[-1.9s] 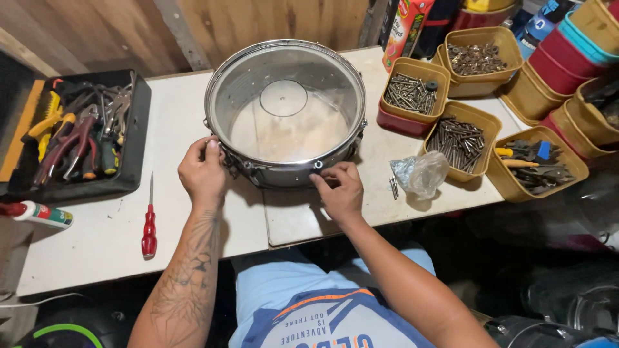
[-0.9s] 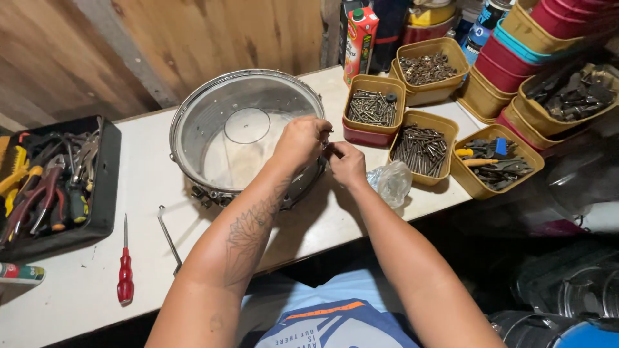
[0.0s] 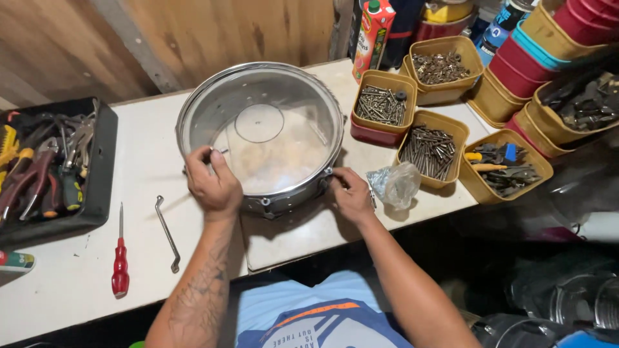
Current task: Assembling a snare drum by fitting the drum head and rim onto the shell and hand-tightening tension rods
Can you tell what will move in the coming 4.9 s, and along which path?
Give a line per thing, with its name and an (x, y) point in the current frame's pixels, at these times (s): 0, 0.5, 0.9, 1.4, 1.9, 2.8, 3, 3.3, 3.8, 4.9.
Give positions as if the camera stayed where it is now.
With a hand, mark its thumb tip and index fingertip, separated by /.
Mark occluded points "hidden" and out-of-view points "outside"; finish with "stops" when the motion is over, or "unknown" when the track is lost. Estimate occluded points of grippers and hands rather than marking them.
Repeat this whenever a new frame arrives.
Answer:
snare drum with clear head: (261, 136) (263, 133) (264, 135) (261, 135) (261, 136) (267, 135) (271, 130) (273, 127) (270, 132) (270, 132)
small metal drum key: (221, 152) (221, 142) (221, 143) (221, 143) (220, 144) (256, 212) (227, 187) (183, 170) (313, 180) hidden
left hand: (213, 152)/(211, 149) (214, 141)/(212, 137) (214, 142)/(213, 138) (213, 143)/(213, 138) (213, 143)/(212, 139) (251, 214)/(250, 214) (216, 188)/(215, 181) (188, 162)/(184, 160) (311, 178)/(313, 175) (325, 167)/(321, 162)
right hand: (334, 179)/(330, 172) (327, 185)/(330, 179) (324, 183)/(328, 178) (324, 183)/(324, 177) (322, 184)/(328, 175) (350, 142)/(356, 132) (347, 160)/(349, 152) (323, 182)/(329, 174) (314, 184)/(317, 181) (311, 188)/(316, 192)

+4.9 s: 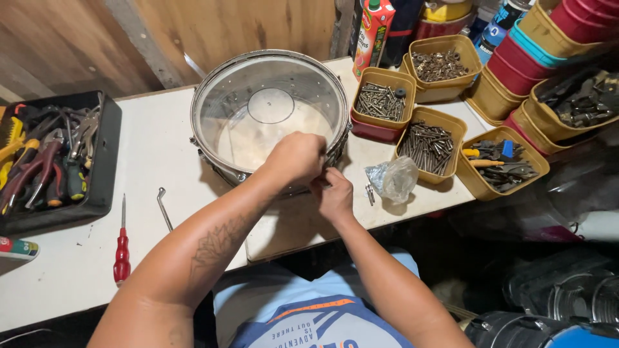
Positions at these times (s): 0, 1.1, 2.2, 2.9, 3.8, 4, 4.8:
left hand: (324, 159)/(320, 155) (315, 165)/(312, 167) (321, 164)/(318, 164) (317, 174)/(301, 182) (317, 158)/(310, 161) (319, 159)/(299, 167) (310, 171)/(306, 170)

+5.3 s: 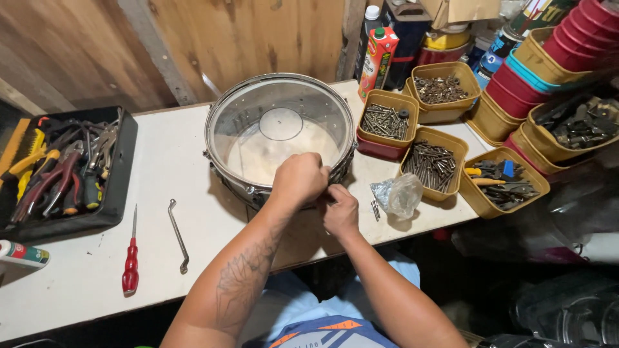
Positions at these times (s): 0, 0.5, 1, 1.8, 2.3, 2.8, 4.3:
small metal drum key: hidden hidden hidden hidden (317, 152) (281, 182) hidden
left hand: (328, 169)/(318, 171) (332, 192)/(325, 197) (331, 190)/(325, 187) (333, 186)/(318, 174) (320, 156)/(310, 165) (283, 185)/(279, 202) (281, 167)/(274, 182)
right hand: (320, 198)/(321, 197) (318, 200)/(321, 203) (317, 199)/(323, 204) (322, 197)/(320, 198) (321, 193)/(319, 190) (355, 171)/(359, 159) (313, 198)/(325, 190)

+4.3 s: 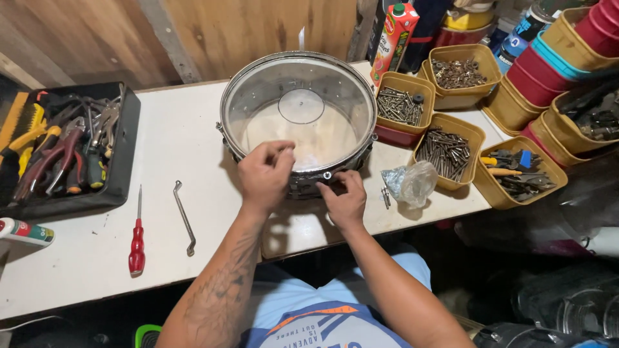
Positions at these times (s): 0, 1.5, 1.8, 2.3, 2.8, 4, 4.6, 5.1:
left hand: (291, 152)/(283, 167) (302, 134)/(296, 148) stops

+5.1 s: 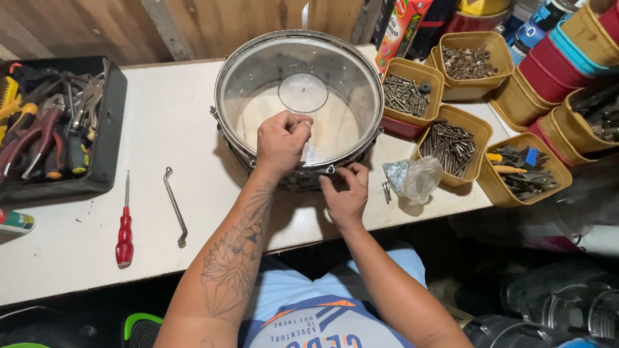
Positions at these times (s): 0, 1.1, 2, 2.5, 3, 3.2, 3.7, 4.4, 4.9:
snare drum with clear head: (299, 107) (299, 107) (299, 109) (295, 116) (288, 112) stops
small metal drum key: hidden hidden (304, 172) (255, 176) (211, 180) (238, 171) (298, 135) (300, 138) (307, 157)
left hand: (305, 126)/(298, 140) (306, 126)/(296, 140) (309, 174)/(311, 170) (272, 197)/(270, 204) (204, 170)/(209, 186) (229, 166)/(229, 183) (304, 136)/(298, 137) (299, 124)/(296, 127) (310, 160)/(318, 156)
right hand: (323, 178)/(334, 174) (326, 179)/(334, 176) (380, 147)/(387, 129) (356, 165)/(363, 156) (311, 186)/(323, 177) (312, 182)/(318, 182) (314, 184)/(316, 180) (307, 186)/(320, 184) (316, 185)/(316, 185)

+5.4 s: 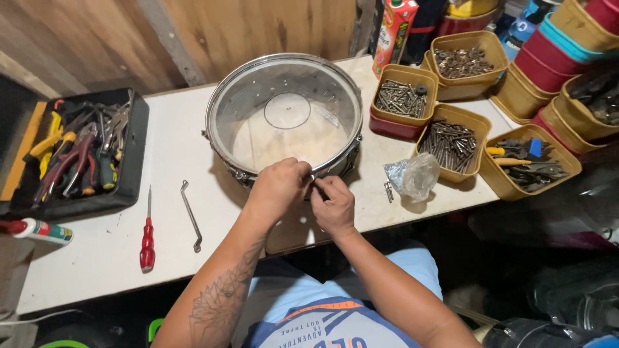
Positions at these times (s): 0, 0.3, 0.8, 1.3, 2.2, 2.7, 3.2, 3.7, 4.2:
small metal drum key: (309, 176) (308, 174) (305, 173) (304, 174) (309, 178) (273, 186) (234, 195) (264, 203) (243, 199)
left hand: (307, 179)/(305, 177) (307, 181)/(302, 176) (309, 183)/(306, 175) (308, 183)/(304, 175) (313, 171)/(299, 163) (277, 182)/(269, 185) (247, 185)/(243, 181) (281, 201)/(268, 197) (257, 181)/(241, 182)
right hand: (314, 188)/(313, 183) (314, 187)/(310, 185) (314, 187)/(309, 184) (312, 189)/(310, 183) (329, 184)/(328, 177) (362, 161)/(360, 147) (336, 182)/(343, 174) (333, 183)/(337, 178) (334, 181)/(336, 177)

